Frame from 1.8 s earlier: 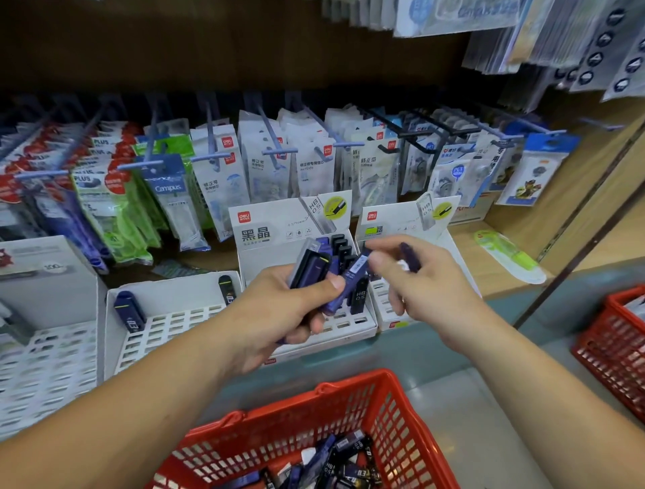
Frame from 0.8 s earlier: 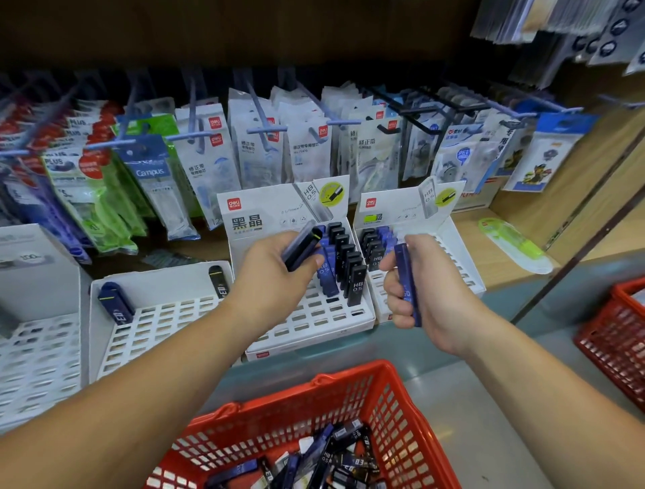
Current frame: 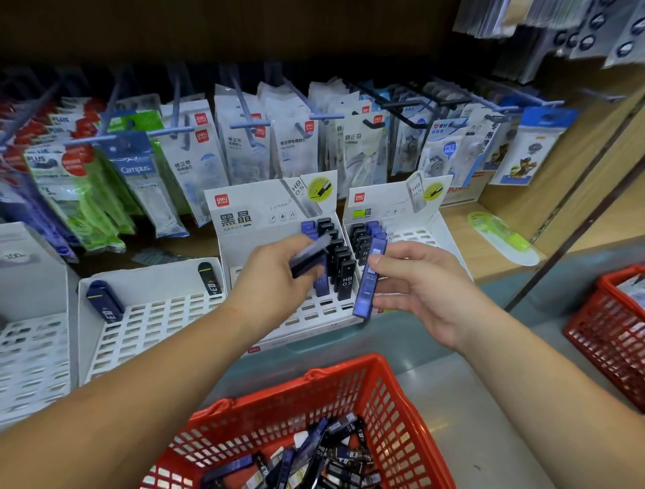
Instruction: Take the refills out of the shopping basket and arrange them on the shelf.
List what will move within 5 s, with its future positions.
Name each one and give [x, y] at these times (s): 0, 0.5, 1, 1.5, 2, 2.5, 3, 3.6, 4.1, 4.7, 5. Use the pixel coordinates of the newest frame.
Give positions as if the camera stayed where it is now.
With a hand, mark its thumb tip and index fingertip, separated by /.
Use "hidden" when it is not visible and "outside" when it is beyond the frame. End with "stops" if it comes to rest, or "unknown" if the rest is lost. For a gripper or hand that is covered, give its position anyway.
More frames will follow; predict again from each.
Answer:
blue lead refill case: [370, 275] [349, 279] [331, 278] [324, 282] stops
black lead refill case: [308, 262] [320, 258] [308, 238] [313, 255] [316, 250] [327, 263] [338, 264] [236, 283] [211, 275] [204, 282] [205, 282]
blue lead refill case: hidden hidden hidden hidden hidden [300, 281] [298, 286] [159, 342] [143, 331] [149, 327] [151, 321]
clear lead refill case: [310, 250] [303, 248] [291, 237] [309, 247] [305, 246] [296, 264] [296, 265] [157, 320] [130, 315] [134, 306] [134, 300]
left hand: [318, 268]/[322, 266] [335, 279]/[337, 265] [313, 257]/[312, 265] [319, 265]/[323, 265] [323, 261]/[326, 262] [334, 308]/[329, 311] [329, 288]/[325, 302] [162, 318]/[161, 346] [138, 307]/[152, 334] [138, 306]/[161, 323] [136, 300]/[162, 313]
right hand: [369, 264]/[371, 258] [357, 262]/[365, 258] [355, 273]/[364, 292] [345, 312]/[361, 284] [348, 307]/[364, 281] [317, 276]/[316, 271] [336, 267]/[330, 266] [240, 271]/[251, 265] [229, 266]/[214, 261] [215, 276]/[205, 270] [175, 284]/[172, 268]

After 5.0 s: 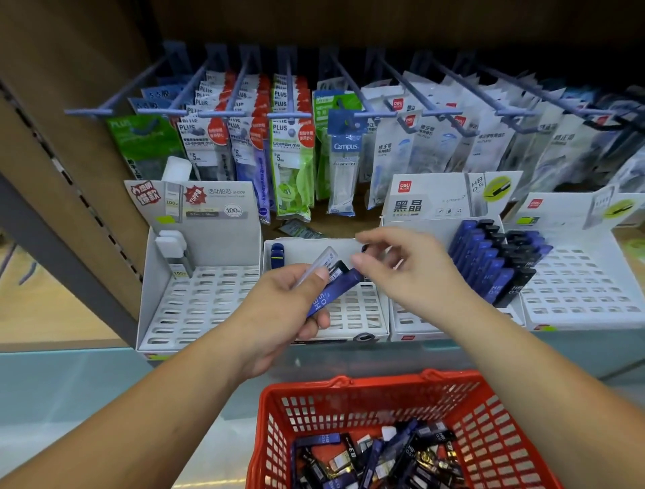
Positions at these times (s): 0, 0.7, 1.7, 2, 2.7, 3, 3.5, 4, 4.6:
blue lead refill case: [335, 290] [374, 280] [496, 296] [499, 299] [504, 294] stops
black lead refill case: [338, 270] hidden [438, 291] [439, 287] [370, 270] [355, 277] [386, 263] [373, 263] [372, 266]
clear lead refill case: [317, 267] [340, 245] [462, 284] [456, 285] [334, 256] [328, 252] [314, 270] [323, 283] [333, 295]
left hand: [321, 268]/[338, 285] [351, 246]/[352, 266] [448, 293]/[455, 305] [438, 295]/[451, 311] [337, 267]/[346, 279] [334, 264]/[344, 274] [312, 273]/[328, 288] [309, 293]/[316, 282] [328, 265]/[322, 285]
right hand: [355, 260]/[354, 244] [383, 284]/[380, 288] [505, 302]/[522, 295] [506, 289]/[529, 286] [395, 259]/[406, 284] [371, 279]/[374, 282] [390, 267]/[388, 233] [385, 263]/[388, 262] [377, 269]/[378, 250]

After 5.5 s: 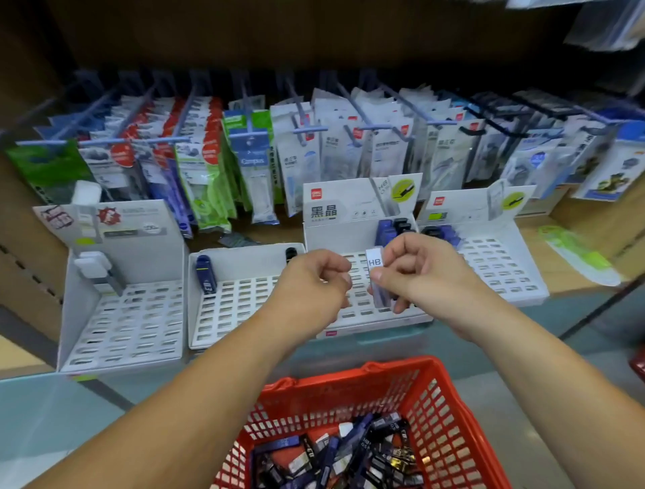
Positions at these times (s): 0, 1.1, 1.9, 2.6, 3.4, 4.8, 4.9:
clear lead refill case: [378, 276] [474, 239] [475, 253] hidden hidden hidden hidden
bunch of blue and clear refill cases: hidden hidden hidden hidden outside outside [315, 487]
left hand: [343, 272]/[353, 269] [378, 294]/[388, 285] [370, 327]/[383, 323] outside/[299, 466] outside/[282, 480] outside/[292, 468] outside/[297, 463]
right hand: [372, 272]/[383, 268] [468, 243]/[476, 231] [426, 338]/[455, 347] outside/[375, 432] outside/[383, 448] outside/[392, 471] [391, 487]/[390, 467]

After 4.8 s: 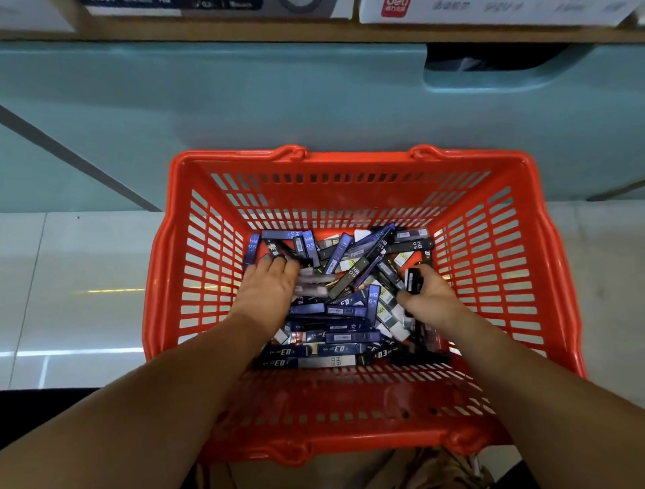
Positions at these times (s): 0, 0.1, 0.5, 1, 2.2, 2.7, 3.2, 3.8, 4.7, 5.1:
bunch of blue and clear refill cases: [308, 285] [318, 279] [325, 280] [316, 284] [313, 284] [315, 285] [317, 276] [302, 287] [266, 207] [259, 118]
bunch of black and white refill cases: [413, 283] [414, 281] [397, 288] [390, 296] [386, 293] [387, 295] [393, 265] [480, 210] outside outside
left hand: [272, 293]/[294, 260] [279, 288]/[300, 256] [332, 296]/[315, 307] [329, 307]/[317, 307] [327, 308]/[313, 304] [330, 310]/[318, 307] [316, 302]/[298, 303] [326, 301]/[278, 298] [402, 257]/[333, 277] [409, 103]/[356, 131]
right hand: [402, 294]/[405, 278] [401, 290]/[403, 274] [381, 307]/[390, 275] [371, 324]/[395, 291] [371, 318]/[396, 274] [374, 316]/[386, 304] [366, 282]/[372, 271] [400, 238]/[410, 216] outside/[398, 13] outside

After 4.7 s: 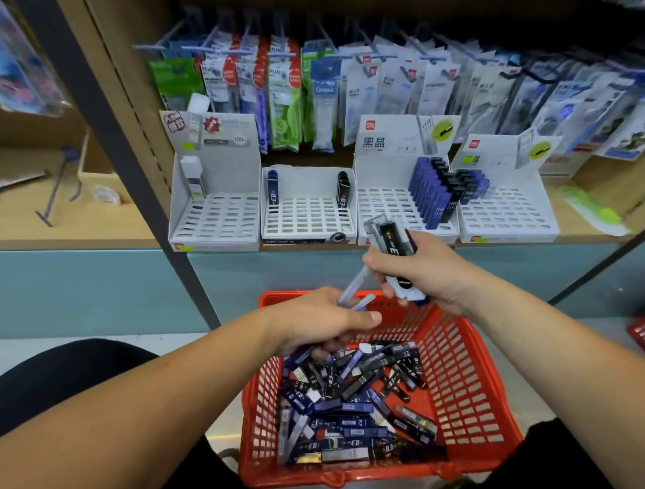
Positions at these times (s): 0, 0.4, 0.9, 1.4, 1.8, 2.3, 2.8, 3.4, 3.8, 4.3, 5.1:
bunch of blue and clear refill cases: [343, 305] [336, 284] [328, 250] [315, 237] [331, 236] [231, 231] [203, 235] [129, 216] [142, 230] [132, 231] [136, 231]
bunch of black and white refill cases: [395, 258] [395, 252] [375, 281] [383, 266] [389, 266] [345, 244] [319, 209] [245, 139] [219, 151] [193, 162] [210, 137]
white-capped lead refill case: hidden hidden hidden hidden [362, 253] [289, 227] [260, 203] [204, 165] [188, 172] [181, 175] [176, 162]
white-capped lead refill case: hidden hidden hidden hidden [377, 264] [301, 244] [244, 249] [152, 197] [164, 199] [153, 198] [150, 158]
left hand: [380, 320]/[360, 329] [377, 278]/[362, 285] [334, 210]/[333, 238] [340, 211]/[331, 234] [364, 232]/[366, 241] [275, 214]/[275, 230] [239, 220]/[237, 236] [168, 200]/[159, 209] [170, 230]/[170, 225] [163, 226]/[156, 221] [162, 210]/[163, 214]
right hand: [361, 257]/[371, 262] [361, 242]/[369, 247] [341, 274]/[339, 286] [353, 267]/[349, 265] [356, 271]/[350, 272] [304, 240]/[292, 244] [283, 197]/[287, 199] [225, 149]/[227, 145] [201, 161]/[205, 158] [190, 176]/[183, 165] [194, 158]/[195, 147]

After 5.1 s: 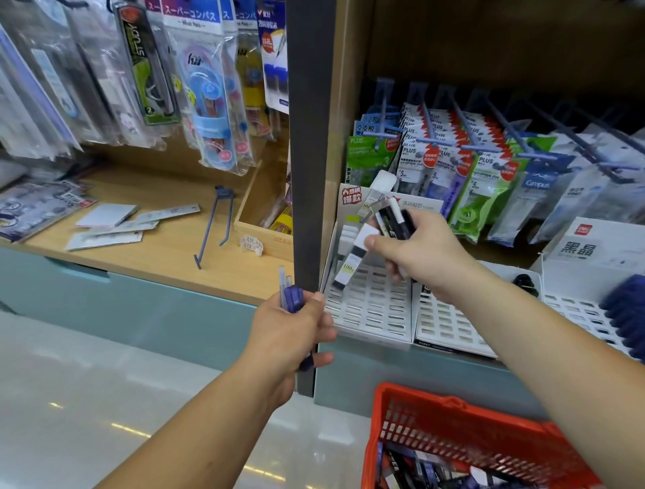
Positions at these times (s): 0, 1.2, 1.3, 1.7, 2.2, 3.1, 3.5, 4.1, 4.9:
bunch of blue and clear refill cases: [294, 311] [314, 301] [323, 296] [350, 295] [318, 280] [307, 305] [305, 302] [309, 301] [331, 292]
bunch of black and white refill cases: [393, 222] [386, 246] [397, 252] [396, 286] [386, 286] [373, 249] [384, 246] [368, 241] [415, 259]
white-capped lead refill case: hidden [382, 265] [389, 260] [383, 278] [353, 289] [344, 264] [340, 265] [339, 264] [358, 271]
left hand: [325, 293]/[323, 296] [347, 302]/[332, 312] [356, 294]/[342, 307] [388, 297]/[373, 309] [353, 287]/[350, 289] [332, 316]/[333, 314] [329, 311]/[329, 307] [330, 310]/[332, 309] [359, 300]/[353, 304]
right hand: [367, 240]/[374, 230] [358, 236]/[362, 238] [367, 234]/[365, 235] [372, 258]/[361, 269] [363, 307]/[355, 284] [340, 266]/[352, 253] [342, 253]/[365, 253] [338, 252]/[349, 247] [376, 259]/[377, 246]

